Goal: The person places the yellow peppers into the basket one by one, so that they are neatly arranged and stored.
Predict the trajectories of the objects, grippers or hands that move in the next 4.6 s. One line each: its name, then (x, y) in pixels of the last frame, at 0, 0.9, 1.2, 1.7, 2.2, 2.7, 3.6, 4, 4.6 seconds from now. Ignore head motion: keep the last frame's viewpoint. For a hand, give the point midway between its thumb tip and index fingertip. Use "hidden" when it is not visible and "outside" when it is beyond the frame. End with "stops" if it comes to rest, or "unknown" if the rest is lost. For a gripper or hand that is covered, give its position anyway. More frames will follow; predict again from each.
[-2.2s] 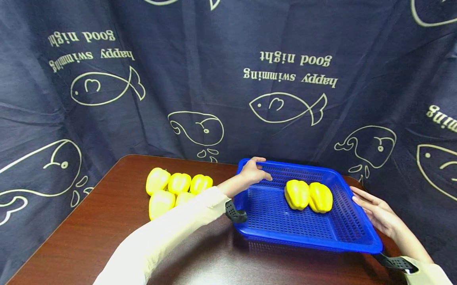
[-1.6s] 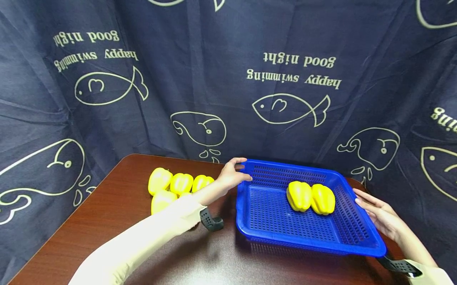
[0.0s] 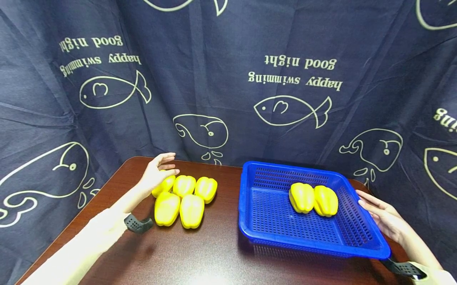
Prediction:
yellow bell pepper: (164, 185) (164, 185) (164, 185) (164, 185) (164, 185) (164, 182) (163, 182) (160, 180) (157, 172)
left hand: (175, 163) (157, 168) (156, 171) (158, 176) (160, 177) (161, 177) (157, 177) (154, 174) (150, 165)

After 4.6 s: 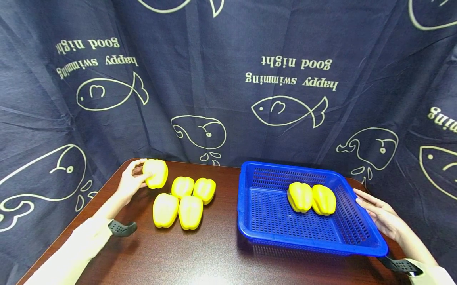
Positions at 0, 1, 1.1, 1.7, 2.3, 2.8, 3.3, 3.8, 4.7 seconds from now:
yellow bell pepper: (155, 173) (175, 169) (179, 169) (199, 174) (220, 175) (241, 174) (257, 180) (268, 182) (282, 178)
left hand: (148, 166) (167, 163) (170, 164) (190, 167) (213, 166) (236, 166) (253, 172) (266, 174) (280, 169)

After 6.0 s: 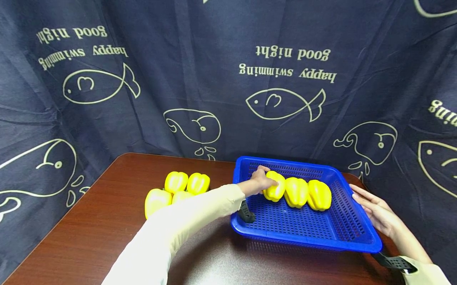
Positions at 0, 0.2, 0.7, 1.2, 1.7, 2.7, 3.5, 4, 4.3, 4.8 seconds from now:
left hand: (275, 179) (274, 181) (273, 182) (272, 175) (268, 167) (255, 159) (232, 166) (205, 171) (190, 172) (164, 174)

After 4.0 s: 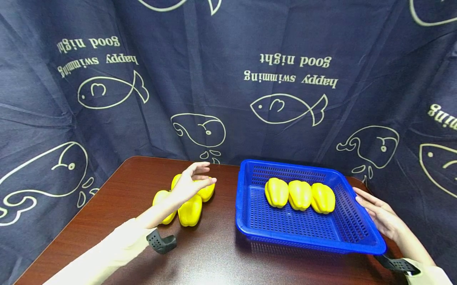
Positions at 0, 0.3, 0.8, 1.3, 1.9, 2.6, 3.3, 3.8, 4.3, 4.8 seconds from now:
left hand: (211, 172) (197, 173) (172, 176) (156, 181) (158, 193) (163, 198) (162, 199) (159, 196) (156, 191) (163, 188)

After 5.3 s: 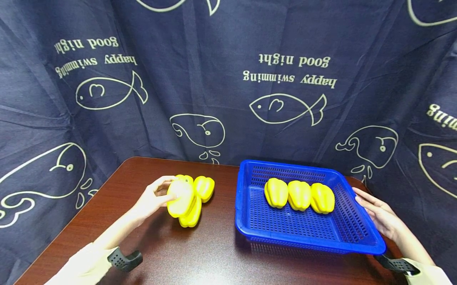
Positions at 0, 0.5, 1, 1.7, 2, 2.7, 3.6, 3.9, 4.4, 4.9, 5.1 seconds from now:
yellow bell pepper: (180, 198) (194, 201) (206, 197) (222, 194) (233, 192) (260, 195) (295, 197) (306, 197) (317, 194) (327, 198) (331, 202)
left hand: (176, 189) (190, 190) (201, 187) (219, 183) (230, 181) (258, 183) (296, 186) (307, 186) (318, 184) (328, 188) (332, 192)

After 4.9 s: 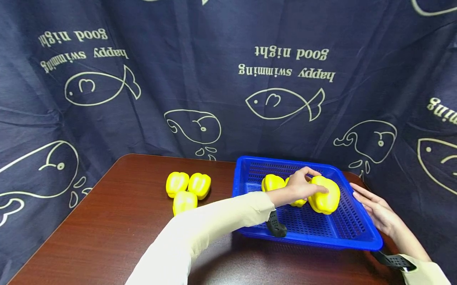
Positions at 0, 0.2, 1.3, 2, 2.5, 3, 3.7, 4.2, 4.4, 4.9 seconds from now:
yellow bell pepper: (324, 195) (328, 199) (333, 218) (334, 220) (332, 222) (331, 224) stops
left hand: (326, 185) (329, 189) (334, 208) (335, 213) unknown

